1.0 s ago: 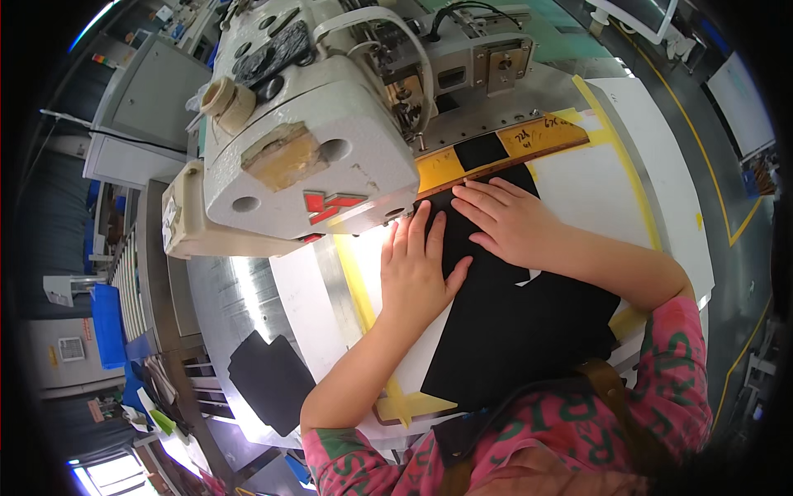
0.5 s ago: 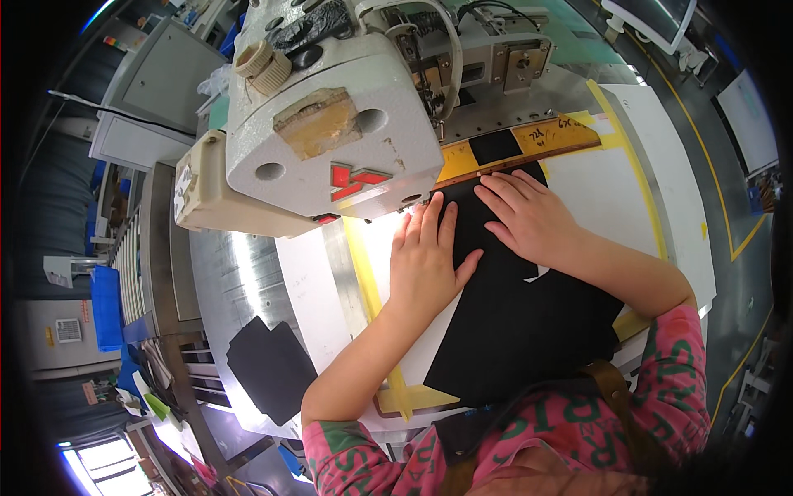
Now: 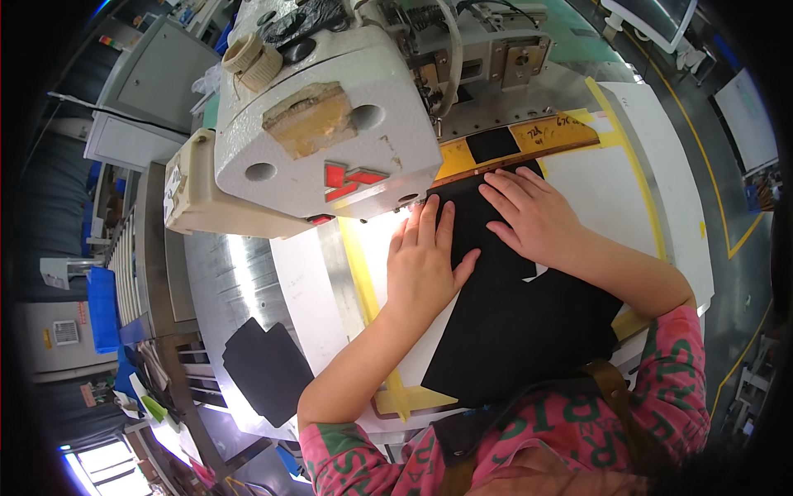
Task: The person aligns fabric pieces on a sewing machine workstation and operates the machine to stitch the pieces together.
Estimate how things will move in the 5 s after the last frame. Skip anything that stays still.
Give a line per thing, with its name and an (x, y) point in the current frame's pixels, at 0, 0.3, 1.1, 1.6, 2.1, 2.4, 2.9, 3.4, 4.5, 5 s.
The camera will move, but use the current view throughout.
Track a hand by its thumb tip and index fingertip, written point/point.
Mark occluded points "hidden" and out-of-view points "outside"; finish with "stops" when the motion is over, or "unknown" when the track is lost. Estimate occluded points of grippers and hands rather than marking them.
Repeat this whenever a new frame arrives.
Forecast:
black rectangular fabric piece: (489, 223) (489, 224) (492, 224) (478, 236) (474, 236) (473, 237) (472, 234) (472, 233) (469, 233) (483, 218)
right hand: (492, 225)/(487, 187) (495, 227)/(488, 188) (494, 230)/(483, 191) (496, 237)/(485, 196) (518, 232)/(508, 191) (533, 235)/(524, 190) (531, 238)/(524, 194) (533, 236)/(524, 195) (538, 260)/(523, 226) (506, 266)/(484, 234)

